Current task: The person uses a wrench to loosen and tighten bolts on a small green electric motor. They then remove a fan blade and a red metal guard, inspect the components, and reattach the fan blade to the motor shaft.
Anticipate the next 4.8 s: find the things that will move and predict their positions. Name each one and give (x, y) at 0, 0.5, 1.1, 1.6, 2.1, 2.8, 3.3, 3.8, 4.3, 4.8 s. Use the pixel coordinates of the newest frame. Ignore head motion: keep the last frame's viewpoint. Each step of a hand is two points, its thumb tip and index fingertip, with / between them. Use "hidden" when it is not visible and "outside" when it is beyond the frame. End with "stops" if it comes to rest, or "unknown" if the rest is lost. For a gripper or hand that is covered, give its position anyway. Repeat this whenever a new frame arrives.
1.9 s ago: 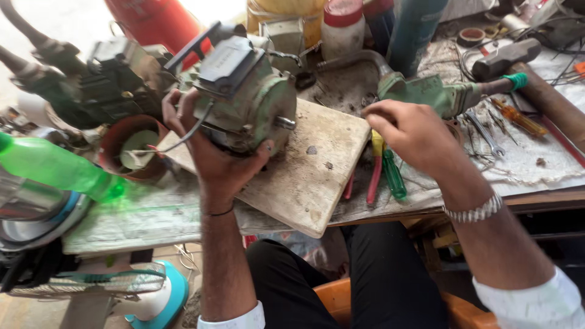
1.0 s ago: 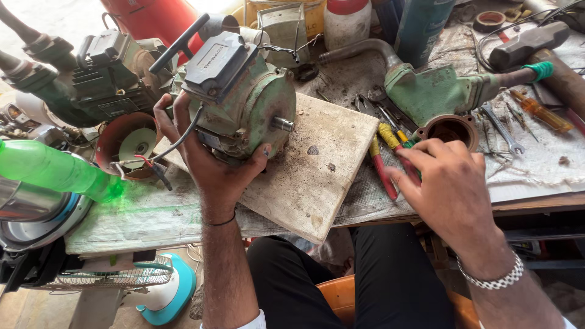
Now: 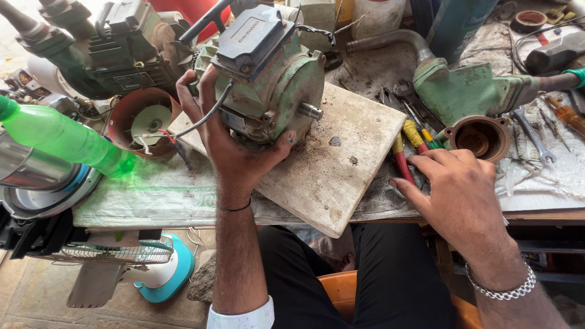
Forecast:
small silver wrench: (534, 136) (534, 136) (534, 136) (561, 126) (377, 160) (343, 43) (337, 43) (337, 40) (334, 40) (341, 39)
left hand: (292, 135)/(219, 76) (289, 136)/(212, 79) (281, 137)/(205, 81) (280, 135)/(205, 80) (291, 135)/(216, 77) (296, 134)/(223, 74) stops
right hand: (396, 189)/(414, 163) (473, 156)/(477, 143) (531, 150)/(553, 141) (565, 138)/outside (392, 165)/(387, 150) (378, 5)/(364, 23) outside/(347, 12) (371, 4)/(357, 14) (351, 4)/(361, 2) (339, 36)/(359, 8)

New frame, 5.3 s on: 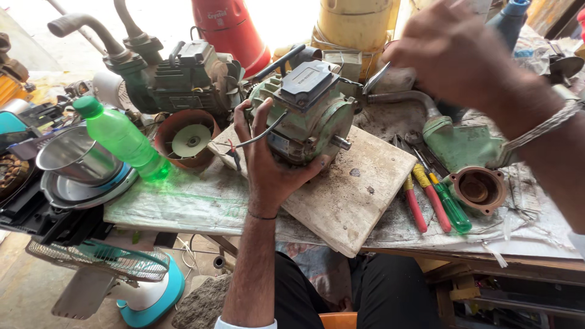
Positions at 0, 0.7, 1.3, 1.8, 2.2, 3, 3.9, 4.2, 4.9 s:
small silver wrench: (378, 76) (318, 141) (327, 136) (329, 131) (348, 118) hidden (345, 150) (351, 145) (353, 143)
right hand: (402, 55)/(394, 61) (340, 117)/(324, 116) (328, 99)/(334, 99) (326, 116)/(339, 99) (375, 100)/(364, 99) (368, 136)/(354, 131) (368, 137)/(360, 134) (369, 138)/(365, 129) (359, 130)/(363, 121)

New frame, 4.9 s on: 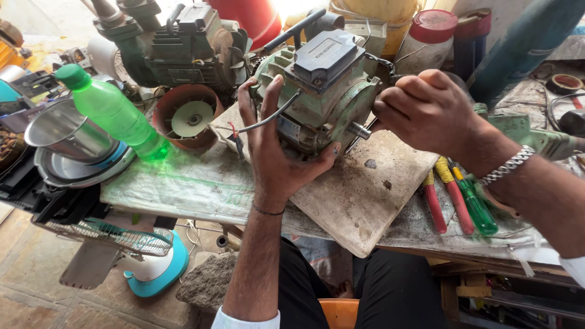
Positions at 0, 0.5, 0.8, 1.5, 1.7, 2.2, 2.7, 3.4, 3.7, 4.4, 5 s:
small silver wrench: (367, 130) (361, 134) (367, 137) (460, 167) (453, 162) stops
pale green fan blade: (193, 119) (193, 119) (193, 119) (193, 119) (193, 119) (200, 111) (192, 111) (186, 111) (248, 189) (374, 197) (401, 158)
left hand: (336, 144)/(279, 81) (335, 146)/(280, 87) (331, 143)/(275, 77) (218, 147)/(193, 129) (194, 135)/(182, 118) (215, 123)/(186, 109) (172, 105)/(178, 92) (161, 104)/(160, 88) (227, 173)/(233, 153) (310, 184)/(302, 161) (198, 140)/(196, 128)
right hand: (374, 114)/(379, 105) (377, 127)/(378, 117) (390, 125)/(375, 122) (457, 179)/(459, 168) (446, 180)/(452, 167) (438, 182)/(452, 176) (446, 180)/(460, 177) (449, 182)/(460, 179) (446, 181)/(460, 179) (382, 237)/(398, 203) (398, 205)/(430, 189)

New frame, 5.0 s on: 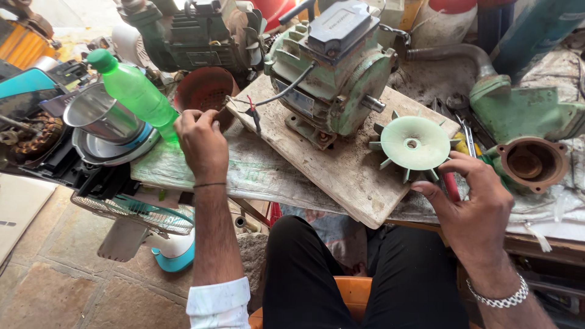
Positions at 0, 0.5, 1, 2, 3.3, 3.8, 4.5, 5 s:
red metal fan guard: (207, 96) (206, 94) (203, 92) (313, 199) (397, 211) (388, 216) (371, 209) (223, 176)
small metal ring washer: hidden hidden hidden (309, 223) (548, 166) (554, 158) (556, 155) (562, 148)
left hand: (216, 123)/(213, 112) (206, 113)/(205, 104) (195, 109)/(195, 99) (257, 258)/(278, 241) (354, 277)/(363, 260) (337, 271)/(347, 262) (332, 270)/(341, 262) (215, 232)/(218, 213)
right hand: (412, 184)/(445, 169) (423, 175)/(440, 161) (424, 177)/(439, 164) (445, 166)/(479, 158) (541, 167)/(544, 166) (552, 165)/(552, 164) (558, 166)/(544, 163) (544, 171)/(547, 165)

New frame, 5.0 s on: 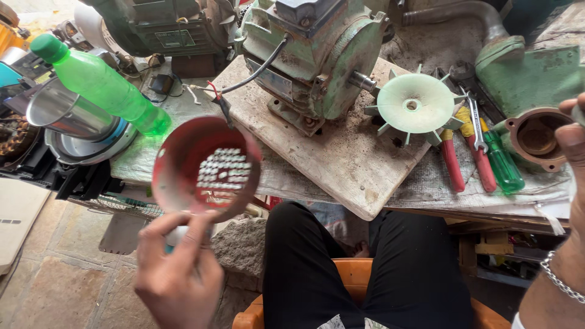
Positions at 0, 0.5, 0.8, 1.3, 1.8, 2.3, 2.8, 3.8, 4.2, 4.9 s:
pale green fan blade: (414, 104) (414, 104) (414, 104) (414, 104) (406, 105) (432, 81) (574, 47) (570, 56) stops
red metal fan guard: (207, 171) (173, 176) (174, 166) (186, 136) stops
small green electric motor: (311, 55) (311, 55) (311, 55) (311, 55) (311, 55) (318, 50) (317, 44) (320, 39) stops
small metal ring washer: (579, 114) (572, 117) (568, 119) (560, 123) (416, 148) (453, 123) (572, 93) (368, 88) (365, 83) (356, 81)
left hand: (207, 229)/(208, 210) (175, 215)/(176, 197) (175, 204)/(176, 186) (195, 169)/(177, 146) (295, 77)/(235, 23) (311, 43)/outside (336, 49)/outside (344, 64)/outside (347, 98)/(301, 10) (329, 92)/(299, 12)
right hand: (558, 141)/(561, 135) (542, 123)/(539, 118) (548, 121)/(543, 115) (537, 132)/(542, 124) (404, 160)/(409, 141) (440, 129)/(448, 120) (569, 113)/(573, 91) (369, 106)/(378, 81) (364, 94)/(374, 73) (359, 90)/(364, 70)

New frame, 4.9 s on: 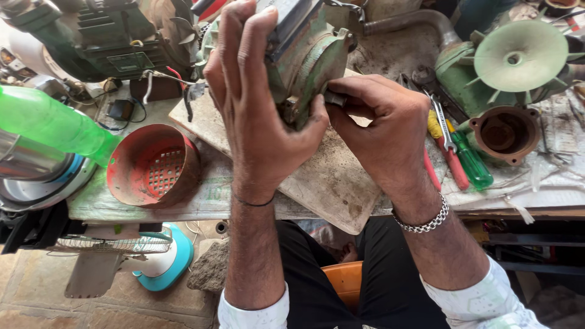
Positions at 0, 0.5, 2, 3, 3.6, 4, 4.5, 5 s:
pale green fan blade: (518, 58) (518, 58) (387, 119) (348, 135) stops
left hand: (300, 105)/(261, 29) (280, 82)/(258, 16) (307, 76)/(258, 14) (287, 71)/(263, 15) (295, 73)/(279, 26) (291, 73)/(276, 27) (288, 75)/(271, 29) (286, 74)/(267, 25)
right hand: (330, 101)/(332, 82) (327, 109)/(337, 94) (421, 80)/(414, 73) (349, 121)/(363, 89) (344, 98)/(347, 92) (339, 113)/(350, 92) stops

